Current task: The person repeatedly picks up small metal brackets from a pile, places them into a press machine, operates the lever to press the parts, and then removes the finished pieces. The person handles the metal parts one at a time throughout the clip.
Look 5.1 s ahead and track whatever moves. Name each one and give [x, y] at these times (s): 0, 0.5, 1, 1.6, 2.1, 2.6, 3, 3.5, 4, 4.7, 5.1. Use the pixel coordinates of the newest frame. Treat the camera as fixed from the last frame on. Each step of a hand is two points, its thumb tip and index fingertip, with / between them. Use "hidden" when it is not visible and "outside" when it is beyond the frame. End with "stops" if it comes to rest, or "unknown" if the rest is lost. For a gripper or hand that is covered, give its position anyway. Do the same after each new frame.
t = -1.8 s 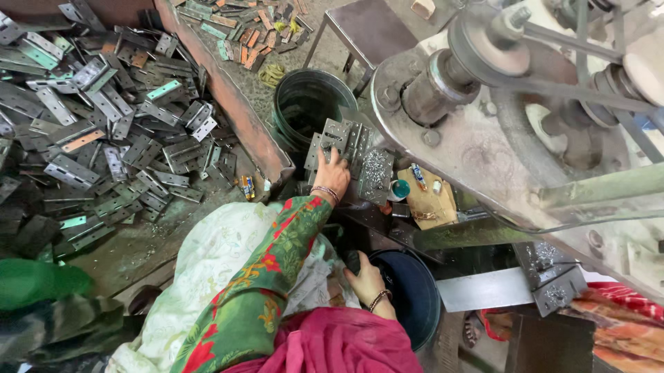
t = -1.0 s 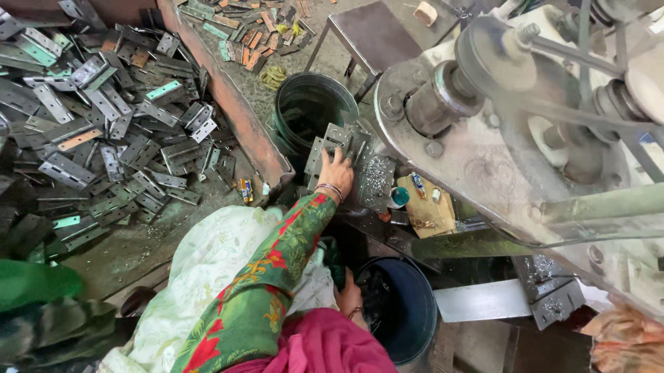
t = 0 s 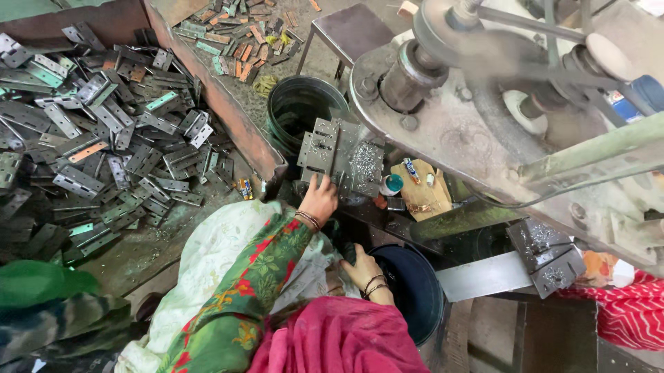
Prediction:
dark steel hinge bracket: [339, 180] [362, 195] [344, 174] [348, 161] [351, 160] [346, 152] [347, 149] [347, 140] [350, 138] [349, 145] [349, 145]
left hand: [332, 202]/[331, 194] [350, 197]/[352, 192] [343, 192]/[336, 187] [342, 182]/[339, 176] [349, 186]/[343, 181] [341, 175]/[340, 172] [341, 179]/[338, 173] [341, 165]/[339, 160] [344, 169]/[343, 162] [219, 180]/[216, 173] [195, 194]/[196, 189]
right hand: [343, 262]/[358, 244] [373, 199]/[377, 194] [346, 214]/[348, 199] [339, 272]/[351, 250] [337, 269]/[350, 247] [342, 270]/[352, 253] [340, 264]/[352, 247] [337, 266]/[348, 248] [334, 262]/[346, 246] [352, 263]/[362, 247] [352, 264]/[366, 246]

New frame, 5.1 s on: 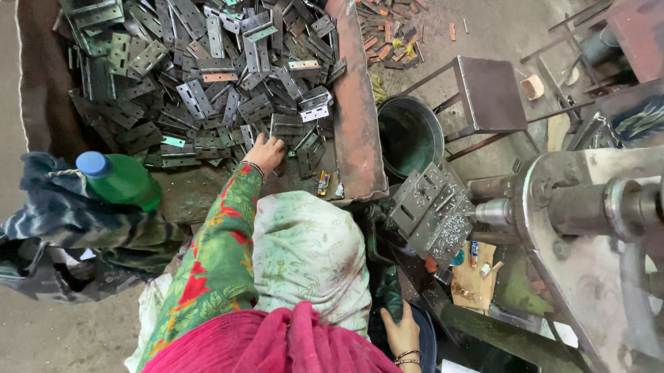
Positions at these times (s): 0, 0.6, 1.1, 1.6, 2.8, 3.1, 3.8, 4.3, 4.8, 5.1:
dark green lever handle: [391, 296] [391, 292] [395, 296] hidden hidden hidden hidden outside stops
dark steel hinge bracket: hidden hidden hidden [392, 203] [410, 253] [411, 256] [406, 255] [422, 275] [553, 332] [538, 307]
left hand: [276, 157]/[279, 153] [275, 157]/[275, 154] [272, 157]/[274, 154] [391, 212]/[394, 191] [409, 253]/[415, 235] [406, 254]/[416, 234] [394, 253]/[410, 236] [411, 263]/[419, 250] [404, 256]/[411, 249] [400, 253]/[409, 245]
right hand: [383, 308]/[402, 298] [382, 307]/[398, 298] [381, 309]/[395, 298] [399, 275]/[423, 260] [415, 272]/[415, 259] [415, 272]/[412, 262] [412, 273]/[411, 261] [425, 291]/[417, 279] [538, 336]/[536, 322] [523, 320]/[526, 304]

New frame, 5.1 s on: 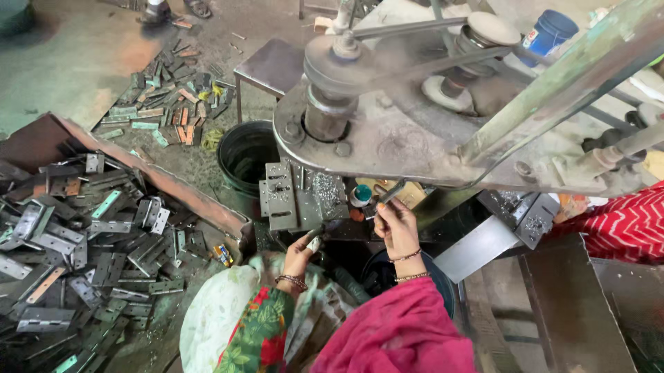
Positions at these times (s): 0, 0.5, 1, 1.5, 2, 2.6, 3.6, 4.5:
dark green lever handle: [351, 286] [351, 286] [351, 286] [351, 286] [351, 286] [325, 278] [318, 292] [320, 285]
dark steel hinge bracket: [387, 197] [328, 248] [323, 258] [319, 243] [311, 216] [305, 203] [303, 190] [304, 176]
left hand: [316, 247]/[318, 234] [319, 246]/[318, 230] [315, 246]/[311, 228] [300, 242]/[293, 228] [315, 233]/[306, 223] [307, 215]/[305, 216] [306, 220]/[303, 217] [306, 206]/[304, 200]
right hand: [386, 217]/[382, 202] [328, 264]/[327, 252] [329, 260]/[328, 257] [327, 254]/[324, 251] [342, 274]/[344, 254] [338, 298]/[344, 271] [333, 307]/[340, 282] [341, 302]/[348, 280]

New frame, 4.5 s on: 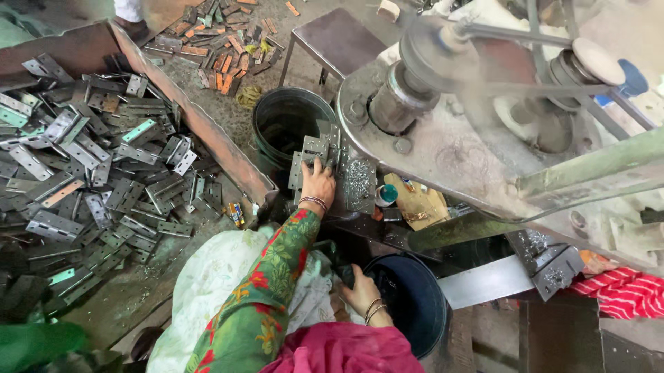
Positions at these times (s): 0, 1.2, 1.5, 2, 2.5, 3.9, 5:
dark steel hinge bracket: [336, 153] [336, 159] [338, 165] [332, 174] [333, 198] [336, 192] [331, 169]
left hand: [331, 184]/[330, 177] [332, 178]/[328, 172] [332, 181]/[330, 172] [327, 193]/[323, 188] [327, 217]/[325, 206] [337, 208]/[329, 199] [327, 187]/[323, 185]
right hand: [342, 286]/[353, 266] [341, 283]/[353, 263] [333, 287]/[344, 265] [340, 282]/[351, 264] [341, 284]/[353, 265] [346, 270]/[357, 246] [336, 289]/[347, 272]

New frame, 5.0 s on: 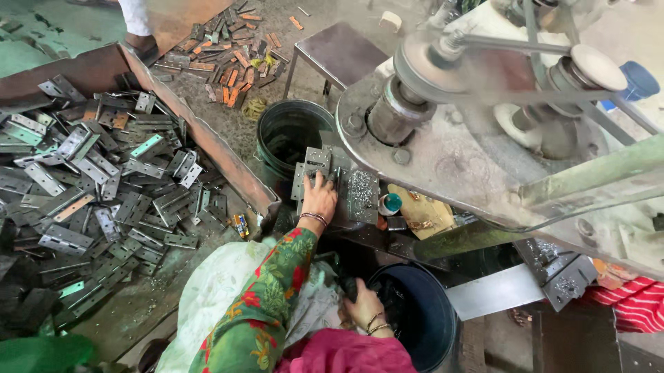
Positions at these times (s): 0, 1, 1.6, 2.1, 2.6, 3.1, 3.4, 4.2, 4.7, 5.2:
dark green lever handle: [349, 286] [355, 282] [362, 277] [361, 278] [350, 269] [358, 275] [355, 274] [359, 273] [355, 275] [345, 277]
dark steel hinge bracket: hidden hidden hidden [184, 234] [224, 193] [339, 195] [338, 198] [341, 194] [340, 183] [338, 173]
left hand: [335, 196]/[331, 194] [338, 193]/[335, 187] [201, 247]/[203, 243] [198, 246]/[198, 241] [231, 201]/[218, 185] [348, 228]/[350, 212] [343, 217]/[335, 205] [341, 217]/[332, 214] [337, 209]/[335, 206] [341, 206]/[338, 204]
right hand: [345, 297]/[356, 280] [353, 294]/[364, 275] [362, 290]/[376, 271] [364, 291]/[375, 275] [350, 286]/[361, 270] [351, 285]/[365, 266] [349, 283]/[363, 264] [352, 284]/[364, 267] [349, 285]/[363, 266] [347, 295]/[357, 274]

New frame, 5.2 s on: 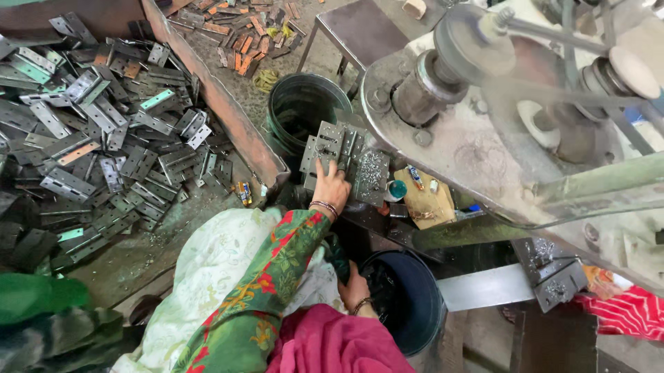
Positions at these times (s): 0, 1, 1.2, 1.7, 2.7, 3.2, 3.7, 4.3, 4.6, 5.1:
dark green lever handle: [339, 263] [347, 263] [339, 266] [333, 267] [349, 272] stops
dark steel hinge bracket: [349, 159] [352, 145] [356, 151] [356, 152] [343, 195] [367, 199] [344, 194] [347, 198] [350, 194] [352, 194]
left hand: [346, 192]/[343, 189] [347, 179]/[345, 174] [345, 178]/[344, 174] [348, 171]/[345, 167] [338, 218]/[336, 209] [344, 199]/[344, 189] [341, 202]/[334, 195] [333, 199]/[332, 189] [334, 201]/[333, 192] [348, 209]/[339, 201]
right hand: [338, 281]/[351, 262] [343, 277]/[355, 260] [332, 279]/[344, 259] [334, 280]/[347, 260] [343, 274]/[356, 257] [377, 209]/[381, 203] [349, 230]/[349, 221] [348, 212]/[358, 200] [349, 206]/[356, 202] [355, 239]/[361, 229]

